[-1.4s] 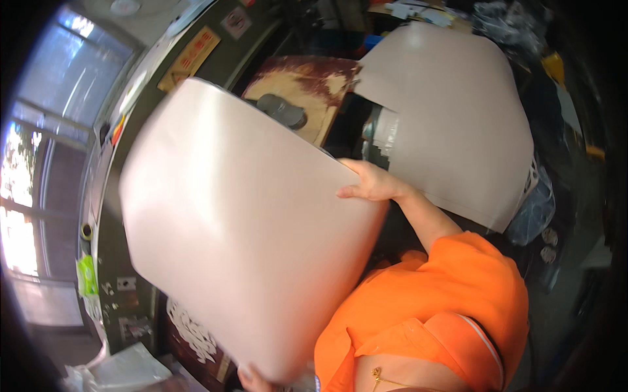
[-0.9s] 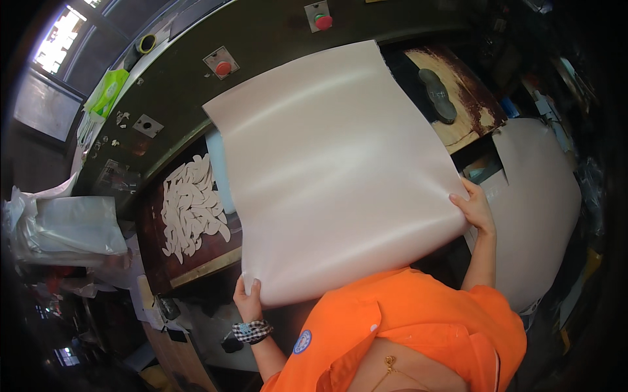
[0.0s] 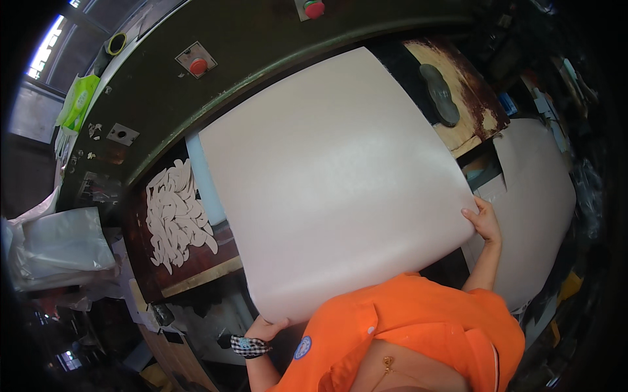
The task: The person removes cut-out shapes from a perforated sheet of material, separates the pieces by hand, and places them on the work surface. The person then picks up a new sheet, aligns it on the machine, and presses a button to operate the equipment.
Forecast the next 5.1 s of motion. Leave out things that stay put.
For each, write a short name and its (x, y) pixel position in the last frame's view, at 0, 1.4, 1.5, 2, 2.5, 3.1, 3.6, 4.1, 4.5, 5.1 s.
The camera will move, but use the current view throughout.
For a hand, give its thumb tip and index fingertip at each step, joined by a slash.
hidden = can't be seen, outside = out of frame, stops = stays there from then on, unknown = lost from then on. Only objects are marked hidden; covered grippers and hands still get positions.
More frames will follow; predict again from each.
pale pink leather sheet with cut-outs: (339, 186) (307, 137) (314, 130) (316, 120) stops
pale pink leather sheet with notched corner: (535, 206) (535, 206) (535, 206) (535, 206) (517, 235) (538, 220) (533, 242) (525, 221) stops
gray sole-shaped cutting die: (439, 95) (439, 95) (439, 95) (439, 95) (439, 95) (439, 95) (439, 95) (439, 95) (439, 95) (456, 106)
left hand: (286, 316)/(286, 306) (198, 189)/(193, 184) (198, 190)/(193, 184) (194, 179)/(189, 169) (243, 170)/(237, 156) (279, 176)/(279, 163) (351, 154)/(355, 142) (354, 202)/(354, 190) (271, 227)/(266, 217) (270, 192)/(262, 180)
right hand: (464, 209)/(461, 196) (384, 112)/(398, 110) (384, 115)/(397, 113) (446, 176)/(446, 179) (483, 270)/(475, 265) (553, 284)/(551, 281) (538, 264)/(535, 252) (471, 209)/(468, 201) (430, 141)/(442, 125) (446, 128)/(465, 121)

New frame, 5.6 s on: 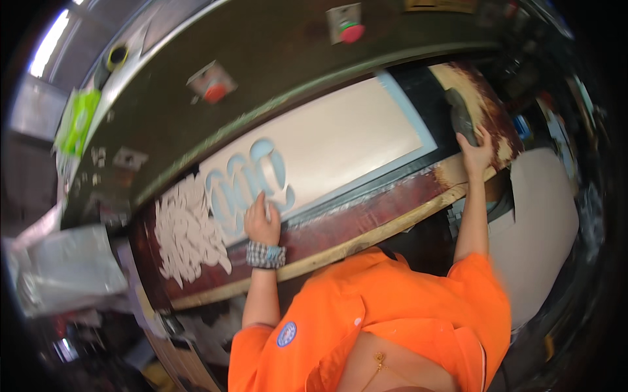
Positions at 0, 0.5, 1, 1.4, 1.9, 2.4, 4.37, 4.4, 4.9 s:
gray sole-shaped cutting die: (461, 118) (296, 146) (307, 147) (305, 145) (303, 143) (302, 141) hidden hidden (346, 129)
worn red wooden sliding press table: (343, 220) (343, 220) (323, 227) (332, 192) (332, 185) (336, 217) (346, 175) (346, 176) (355, 232)
left hand: (270, 206)/(263, 194) (277, 205)/(266, 192) (272, 205)/(266, 191) (274, 210)/(271, 201) (272, 211)/(272, 209) (295, 226)/(293, 221) (299, 205)/(299, 205) (300, 208)/(300, 210) (329, 255)/(326, 257)
right hand: (457, 136)/(471, 124) (308, 171)/(315, 142) (316, 154)/(324, 128) (321, 47)/(336, 53) (350, 144)/(350, 138) (324, 160)/(323, 136) (373, 146)/(375, 138) (376, 150)/(378, 143) (354, 161)/(357, 120)

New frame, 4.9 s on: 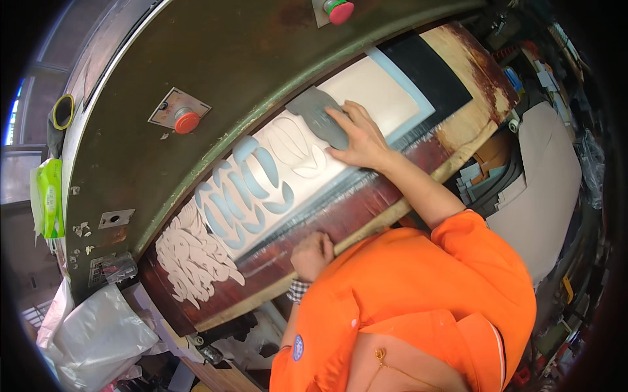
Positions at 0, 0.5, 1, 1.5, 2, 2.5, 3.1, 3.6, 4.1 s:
gray sole-shaped cutting die: (320, 116) (364, 112) (290, 65) (290, 65) (290, 65) (290, 65) (290, 65) (290, 65) hidden
worn red wooden sliding press table: (343, 211) (348, 221) (348, 198) (345, 181) (294, 144) (289, 127) (292, 132) (254, 134) (254, 134)
left hand: (326, 237)/(322, 239) (327, 249)/(323, 251) (319, 220)/(316, 225) (289, 179)/(289, 187) (273, 159)/(272, 163) (272, 158)/(270, 162) (282, 171)/(284, 179) (316, 245)/(317, 250) (301, 312)/(303, 314)
right hand: (335, 147)/(333, 109) (373, 145)/(386, 110) (363, 56)/(367, 52) (297, 27)/(306, 20) (439, 273)/(429, 297) (441, 343)/(430, 378) unknown

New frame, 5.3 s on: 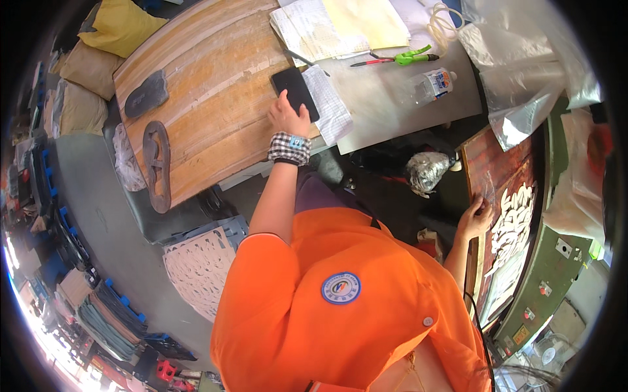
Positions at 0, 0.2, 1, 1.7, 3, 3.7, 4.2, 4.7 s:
black smartphone: (295, 94) (292, 90) (286, 95) (299, 109) (287, 121) (284, 134) hidden hidden
white paper slip: (328, 105) (327, 106) (266, 120) (264, 122) (268, 107) (274, 117) hidden hidden
left hand: (303, 109)/(284, 92) (317, 106)/(286, 83) (295, 120)/(283, 88) (310, 135)/(303, 107) (290, 147)/(290, 121) (362, 199)/(371, 192) (424, 255)/(429, 260) (476, 275)/(481, 278)
right hand: (479, 198)/(483, 200) (485, 200)/(487, 205) (482, 203)/(483, 208) (484, 201)/(486, 207) (481, 204)/(482, 210) (479, 261)/(479, 257) (410, 350)/(410, 347) (436, 338)/(435, 337)

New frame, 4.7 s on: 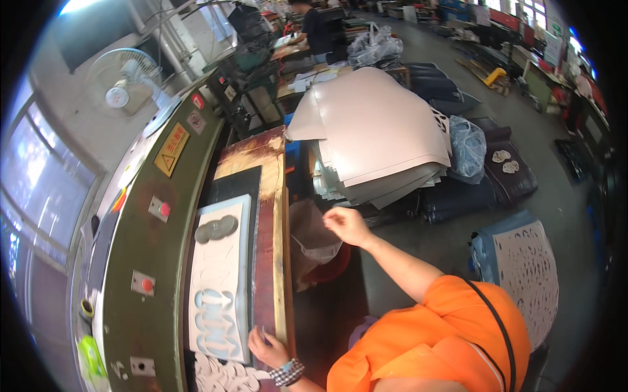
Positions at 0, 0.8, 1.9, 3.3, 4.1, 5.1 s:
pale pink leather sheet with cut-outs: (216, 279) (216, 279) (189, 254) (197, 266) (172, 263) (192, 270)
gray sole-shaped cutting die: (216, 229) (211, 226) (213, 171) stops
bunch of pink leather cut-outs: hidden hidden (212, 258) (222, 264) (218, 258) (226, 255)
left hand: (266, 335)/(255, 329) (252, 308)/(245, 311) (195, 289)/(192, 296) (207, 279)/(213, 273) (199, 279)/(208, 288) (211, 272)/(196, 277)
right hand: (324, 221)/(324, 220) (239, 242)/(224, 225) (218, 230)/(211, 226) (213, 237)/(212, 236) (171, 229)/(183, 226) (203, 234)/(210, 230)

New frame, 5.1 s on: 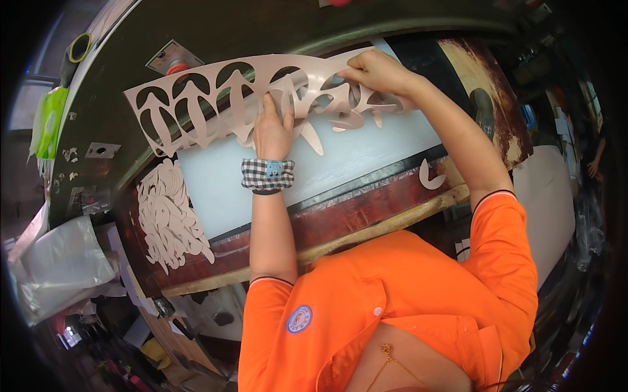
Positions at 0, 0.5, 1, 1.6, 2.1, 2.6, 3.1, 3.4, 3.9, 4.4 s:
pale pink leather sheet with cut-outs: (270, 93) (270, 90) (259, 87) (252, 77) (255, 74) (238, 79) (259, 112) (277, 107) (304, 135) (309, 172)
bunch of pink leather cut-outs: (329, 122) (317, 125) (312, 136) (319, 129) (328, 122) (228, 156) (169, 215) hidden hidden hidden
V-shaped pink leather piece: (429, 178) (429, 178) (429, 178) (429, 178) (429, 178) (429, 178) (429, 178) (429, 178) (302, 212) (191, 238)
left hand: (289, 111)/(267, 94) (343, 142)/(317, 109) (335, 108)/(327, 88) (353, 101)/(310, 77) (410, 116)/(408, 89) (265, 145)/(244, 126) (184, 206)/(171, 200) (381, 198)/(389, 185) (431, 193)/(434, 184) (185, 238)/(180, 232)
right hand: (340, 75)/(354, 78) (316, 50)/(335, 55) (334, 48)/(356, 54) (310, 17)/(328, 23) (310, 11)/(335, 15) (320, 4)/(339, 15) (374, 54)/(388, 65) (371, 75)/(378, 85) (383, 152)/(382, 144) (441, 183)/(438, 172)

